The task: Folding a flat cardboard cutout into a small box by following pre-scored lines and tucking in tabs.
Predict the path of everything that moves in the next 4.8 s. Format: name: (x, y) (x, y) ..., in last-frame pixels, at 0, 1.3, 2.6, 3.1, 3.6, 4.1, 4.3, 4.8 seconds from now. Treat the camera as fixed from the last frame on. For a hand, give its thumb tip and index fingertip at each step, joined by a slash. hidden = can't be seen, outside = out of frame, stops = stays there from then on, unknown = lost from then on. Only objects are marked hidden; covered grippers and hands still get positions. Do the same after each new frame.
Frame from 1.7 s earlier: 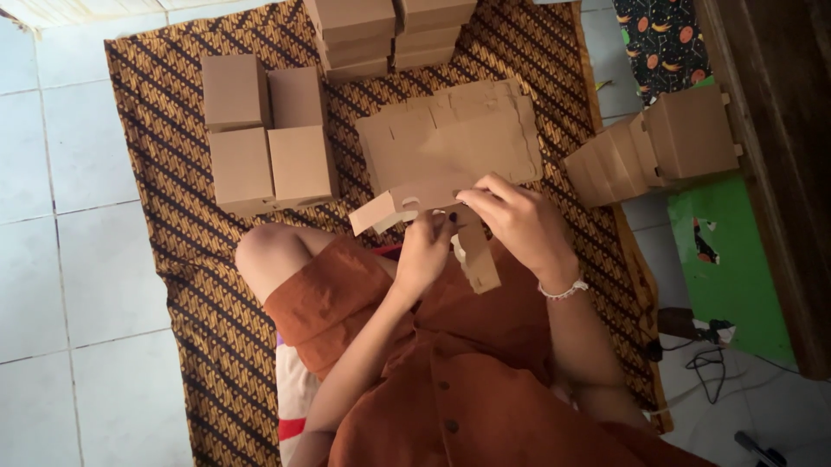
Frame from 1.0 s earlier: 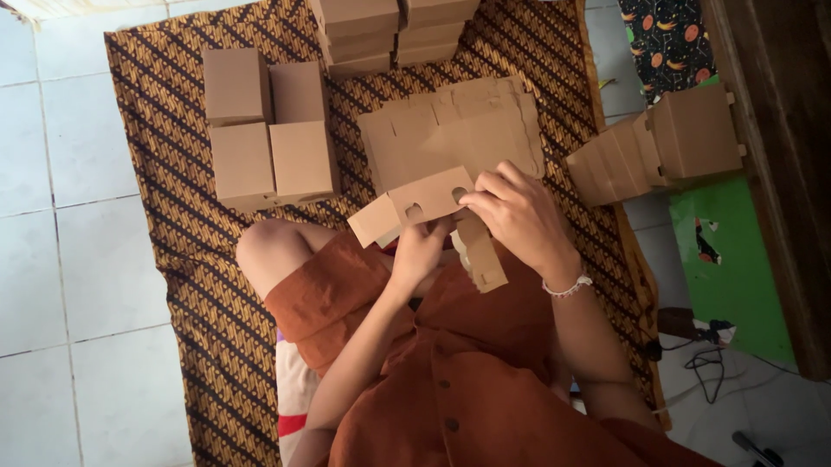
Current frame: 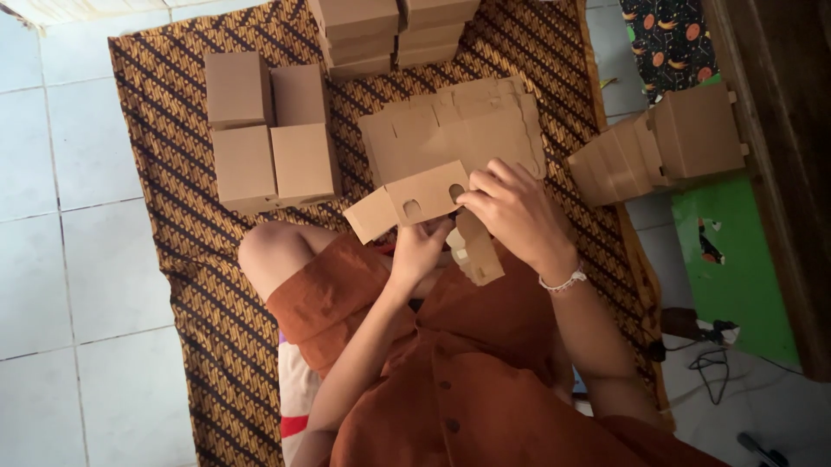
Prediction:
brown cardboard folding box: (425, 202) (423, 203) (427, 203) (420, 201) (420, 200) (419, 194) (410, 182) (414, 177)
left hand: (449, 230)/(442, 201) (451, 223)/(437, 197) (458, 224)/(445, 194) (463, 220)/(443, 203) (459, 212)/(435, 195) (459, 218)/(441, 198) (460, 218)/(443, 199) (460, 218)/(456, 221)
right hand: (459, 196)/(474, 201) (465, 203)/(468, 203) (474, 197)/(479, 200) (474, 208)/(471, 207) (491, 207)/(464, 197) (476, 207)/(486, 154) (467, 208)/(485, 163) (473, 210)/(489, 171)

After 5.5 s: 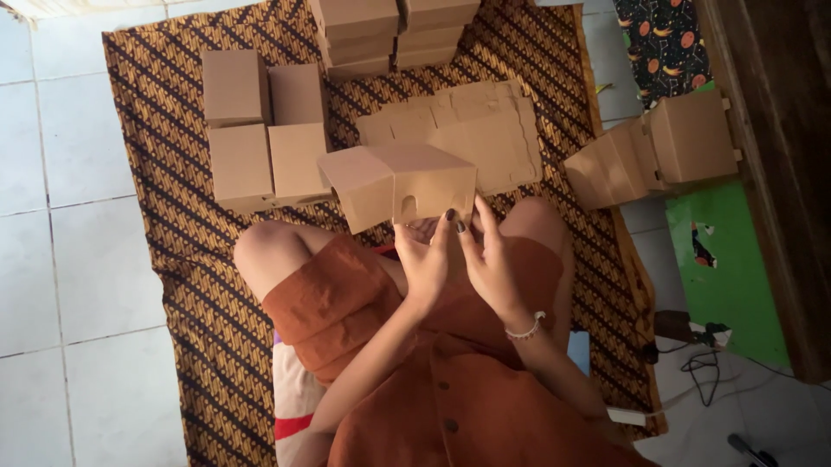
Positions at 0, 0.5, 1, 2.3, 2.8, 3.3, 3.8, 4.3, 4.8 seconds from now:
brown cardboard folding box: (409, 188) (424, 184) (435, 203) (455, 211) stops
left hand: (449, 221)/(424, 211) (463, 219)/(443, 209) (475, 247)/(467, 227) (430, 205)/(427, 191) (446, 215)/(441, 202) (461, 220)/(454, 211) stops
right hand: (455, 229)/(473, 191) (459, 216)/(479, 175) (462, 214)/(465, 198) (489, 204)/(482, 197) (486, 203)/(483, 203) (483, 204)/(479, 204) (481, 205)/(477, 203) (479, 206)/(475, 204) (475, 211)/(474, 210)

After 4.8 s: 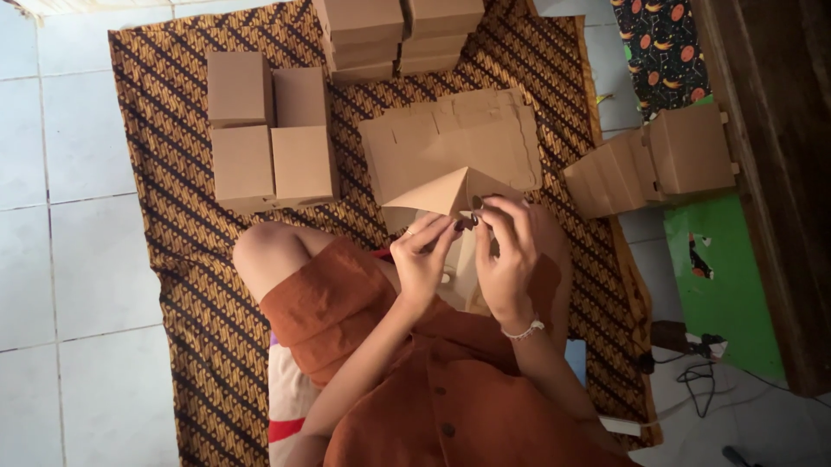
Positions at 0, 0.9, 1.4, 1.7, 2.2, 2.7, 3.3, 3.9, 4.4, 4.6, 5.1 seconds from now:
brown cardboard folding box: (454, 210) (451, 208) (444, 201) (431, 190) (433, 188) (435, 202) (445, 210) (435, 212) (427, 210) (422, 207) (429, 206)
left hand: (457, 224)/(455, 217) (453, 224)/(445, 210) (454, 226)/(446, 208) (452, 219)/(442, 196) (448, 213)/(443, 204) (492, 266)/(500, 266) (477, 225)/(498, 229) (449, 209)/(448, 233) (442, 197)/(441, 220) (463, 207)/(460, 221) (469, 220)/(475, 215)
right hand: (477, 215)/(476, 213) (472, 219)/(473, 221) (465, 219)/(466, 219) (453, 232)/(446, 219) (464, 247)/(448, 228) (494, 209)/(544, 154) (515, 192)/(501, 177) (488, 234)/(468, 233) (484, 242)/(470, 242) (466, 256)/(467, 243) (473, 228)/(473, 213)

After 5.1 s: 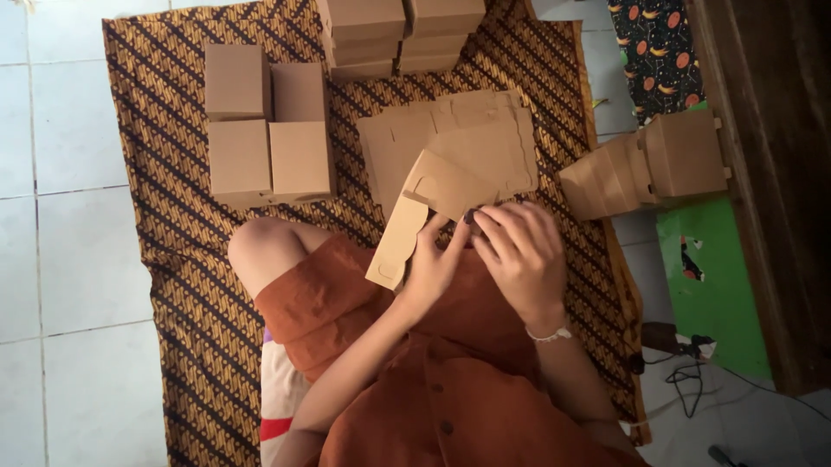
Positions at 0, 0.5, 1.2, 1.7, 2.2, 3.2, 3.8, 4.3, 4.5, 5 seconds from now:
left hand: (471, 220)/(476, 215) (462, 236)/(455, 212) (451, 216)/(452, 203) (454, 217)/(453, 206) (458, 223)/(460, 201) (452, 215)/(451, 196) (444, 214)/(444, 190) (453, 223)/(445, 191) (451, 219)/(441, 192) (467, 232)/(457, 234)
right hand: (474, 228)/(475, 212) (460, 213)/(458, 209) (464, 204)/(467, 205) (472, 197)/(472, 196) (470, 193)/(473, 191) (456, 191)/(461, 193) (465, 214)/(462, 208) (476, 225)/(463, 212) (478, 239)/(457, 213) (499, 257)/(479, 225)

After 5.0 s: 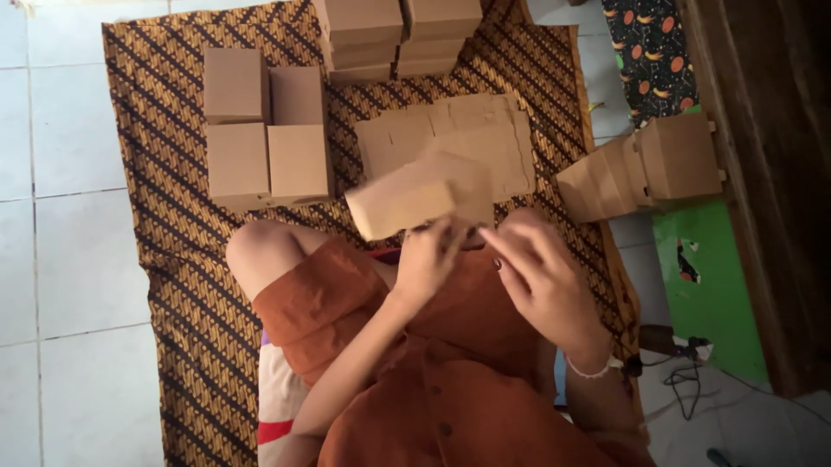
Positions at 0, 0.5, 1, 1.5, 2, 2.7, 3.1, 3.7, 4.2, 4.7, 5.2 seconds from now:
brown cardboard folding box: (422, 197) (473, 160) (504, 165) (456, 194) (447, 197) (424, 214) (420, 210) (419, 212) (418, 210) (413, 214) (411, 212)
left hand: (467, 234)/(457, 236) (472, 235)/(480, 228) (367, 216)/(335, 160) (345, 244)/(384, 161) (340, 222)/(386, 164) (351, 183)/(377, 157) (353, 176)/(374, 160) (352, 185)/(367, 176) (348, 186)/(372, 184) (351, 182)/(374, 180) (359, 187)/(378, 172)
right hand: (499, 260)/(480, 228) (498, 213)/(540, 161) (552, 198)/(631, 166) (507, 218)/(576, 171) (499, 233)/(553, 171) (487, 270)/(483, 221) (470, 279)/(459, 223) (477, 256)/(445, 242) (465, 255)/(452, 240) (454, 263)/(453, 213) (425, 273)/(444, 209)

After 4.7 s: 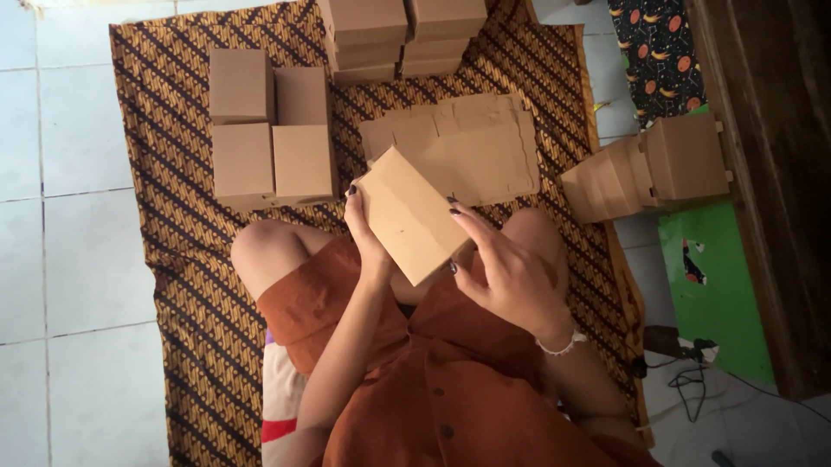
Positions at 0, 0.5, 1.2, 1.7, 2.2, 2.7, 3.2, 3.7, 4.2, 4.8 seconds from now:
brown cardboard folding box: (413, 215) (410, 213) (422, 244) (440, 235) (435, 225) (423, 202) (416, 213) (431, 199) (436, 200) (442, 209)
left hand: (351, 183)/(374, 181) (358, 188)/(377, 173) (374, 193)/(391, 163) (389, 196)/(386, 157) (367, 188)/(370, 154) (388, 221)/(346, 184) (331, 232)/(376, 209) (384, 227)/(386, 232) (392, 222)/(401, 242) (399, 235)/(408, 246)
right hand: (454, 264)/(452, 214) (425, 274)/(443, 210) (459, 289)/(449, 253) (471, 268)/(471, 239) (481, 254)/(460, 253) (460, 223)/(460, 199) (458, 210)/(437, 204) (475, 199)/(450, 198) (478, 200)/(461, 198) (483, 204)/(463, 205)

